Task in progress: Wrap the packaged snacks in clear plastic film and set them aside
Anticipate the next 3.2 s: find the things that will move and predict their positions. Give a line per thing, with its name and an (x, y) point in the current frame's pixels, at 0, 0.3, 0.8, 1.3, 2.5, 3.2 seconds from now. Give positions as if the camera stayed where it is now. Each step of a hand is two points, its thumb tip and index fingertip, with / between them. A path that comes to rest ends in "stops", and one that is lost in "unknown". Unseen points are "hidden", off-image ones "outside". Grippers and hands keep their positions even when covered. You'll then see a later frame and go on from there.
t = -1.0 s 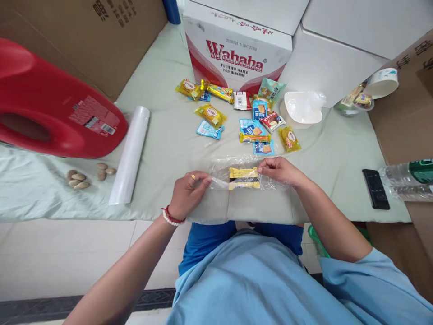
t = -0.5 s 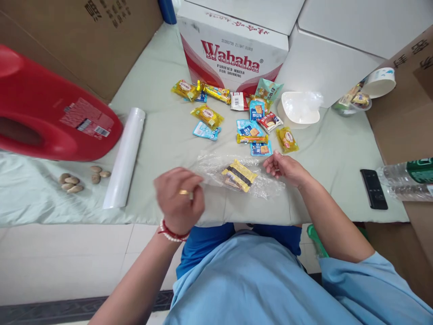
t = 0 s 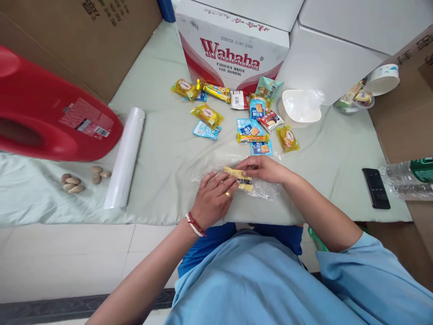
clear plastic film sheet: (241, 178) (239, 176) (242, 174) (242, 171) (232, 179) (245, 175)
left hand: (231, 190)/(242, 183) (238, 184)/(244, 177) (239, 177)/(242, 176) (240, 177)/(241, 177) (201, 175)/(199, 176) (228, 173)/(234, 170)
right hand: (241, 175)/(235, 171) (248, 175)/(248, 174) (243, 149)/(242, 145) (242, 145)/(243, 147) (235, 200)/(236, 203) (240, 190)/(229, 194)

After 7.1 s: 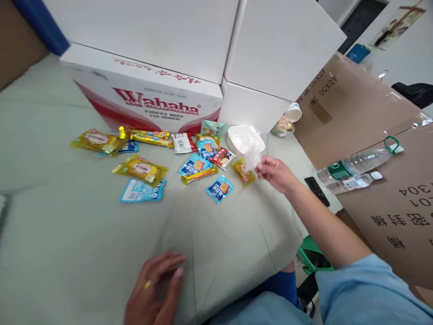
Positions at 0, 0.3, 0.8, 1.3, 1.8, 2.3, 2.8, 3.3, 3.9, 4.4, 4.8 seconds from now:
clear plastic film sheet: (252, 153) (210, 232) (188, 238) (179, 272) (196, 276) (207, 274) (217, 268) (206, 265) (217, 250) stops
bunch of folded clear plastic film: (252, 144) (214, 223) (243, 171) (255, 138) (250, 140) stops
left hand: (179, 276)/(181, 261) (215, 236)/(209, 224) (175, 250)/(167, 248) (164, 285)/(161, 276) (187, 285)/(184, 285) (187, 287)/(179, 288) (204, 272)/(199, 275) (196, 275)/(193, 276) (187, 285)/(174, 279) (239, 267)/(240, 269) (229, 265)/(228, 263)
right hand: (255, 166)/(259, 169) (214, 248)/(222, 246) (267, 172)/(269, 174) (239, 142)/(242, 148) (205, 267)/(208, 250) (223, 265)/(231, 259) (246, 237)/(249, 236) (237, 252)/(238, 248) (240, 250)/(241, 243) (246, 246)/(242, 240) (238, 261)/(237, 252)

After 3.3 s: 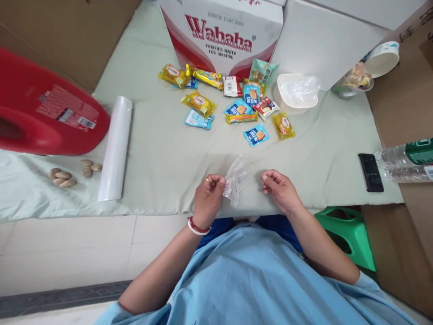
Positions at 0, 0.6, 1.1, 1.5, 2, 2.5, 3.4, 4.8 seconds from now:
clear plastic film sheet: (235, 179) (245, 173) (247, 172) (245, 173) (245, 177) (253, 179) (254, 173) (238, 170)
left hand: (227, 179)/(225, 183) (220, 185)/(213, 179) (259, 190)/(260, 193) (252, 184)/(251, 186) (250, 189)/(250, 193) (246, 173)/(239, 177) (226, 156)/(221, 161) (199, 147)/(193, 146)
right hand: (261, 178)/(262, 180) (264, 178)/(265, 178) (270, 175)/(267, 176) (259, 184)/(260, 183) (258, 171)/(259, 174) (268, 171)/(269, 173) (279, 162)/(277, 159) (240, 213)/(236, 215)

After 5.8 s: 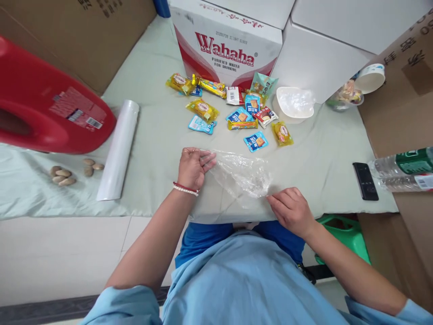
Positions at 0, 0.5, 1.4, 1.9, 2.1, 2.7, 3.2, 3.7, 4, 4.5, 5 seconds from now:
clear plastic film sheet: (240, 175) (240, 176) (244, 184) (240, 178) (248, 179) (257, 175) (256, 177) (239, 178) (236, 177) stops
left hand: (203, 148)/(197, 151) (215, 171)/(194, 146) (221, 162)/(217, 165) (210, 162)/(202, 150) (235, 173)/(241, 175) (215, 170)/(220, 164) (237, 167)/(241, 165) (232, 169)/(231, 155) (222, 166)/(218, 149) (216, 169)/(220, 151) (216, 169)/(219, 150)
right hand: (272, 203)/(265, 200) (276, 187)/(263, 169) (284, 163)/(281, 158) (262, 155)/(266, 146) (261, 155)/(264, 146) (292, 153)/(297, 145) (212, 200)/(207, 186) (241, 201)/(230, 192) (266, 186)/(264, 172) (264, 124)/(254, 112) (251, 103)/(253, 100)

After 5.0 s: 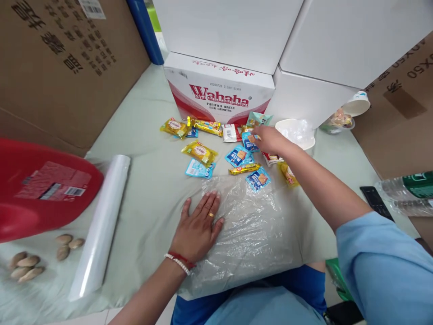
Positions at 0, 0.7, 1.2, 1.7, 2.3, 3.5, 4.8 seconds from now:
clear plastic film sheet: (242, 230) (238, 231) (233, 237) (234, 231) (238, 229) (230, 237) (230, 239)
red and white snack packet: (231, 133) (247, 195) (246, 211) (249, 212) (249, 212) (231, 218) (229, 217)
blue biscuit packet: (258, 179) (258, 179) (258, 179) (260, 179) (281, 180) (241, 217) (239, 218)
right hand: (251, 140)/(252, 136) (251, 207)/(239, 182) (248, 223)/(241, 203) (264, 182)/(255, 169) (292, 188)/(286, 181) (241, 228)/(233, 205) (241, 234)/(231, 217)

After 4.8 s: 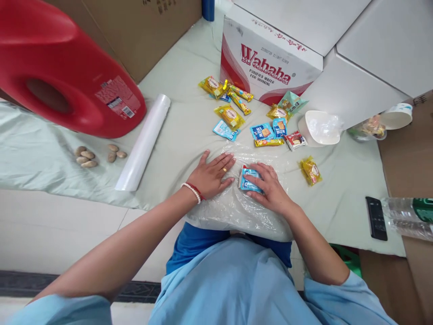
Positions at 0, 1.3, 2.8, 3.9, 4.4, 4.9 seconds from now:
clear plastic film sheet: (237, 194) (252, 186) (254, 173) (249, 182) (260, 177) (257, 178)
red and white snack packet: (242, 176) (249, 171) hidden (245, 171) (259, 171) hidden
blue biscuit packet: (250, 179) (257, 180) (260, 179) (252, 181) (254, 178) (248, 176)
left hand: (233, 177)/(238, 159) (218, 194)/(220, 182) (256, 178)/(258, 179) (231, 166)/(224, 164) (247, 175)/(244, 180) (248, 177)/(249, 178)
right hand: (248, 192)/(243, 176) (281, 181)/(277, 182) (258, 156)/(258, 156) (255, 189)/(243, 184) (249, 193)/(239, 186) (274, 171)/(276, 168)

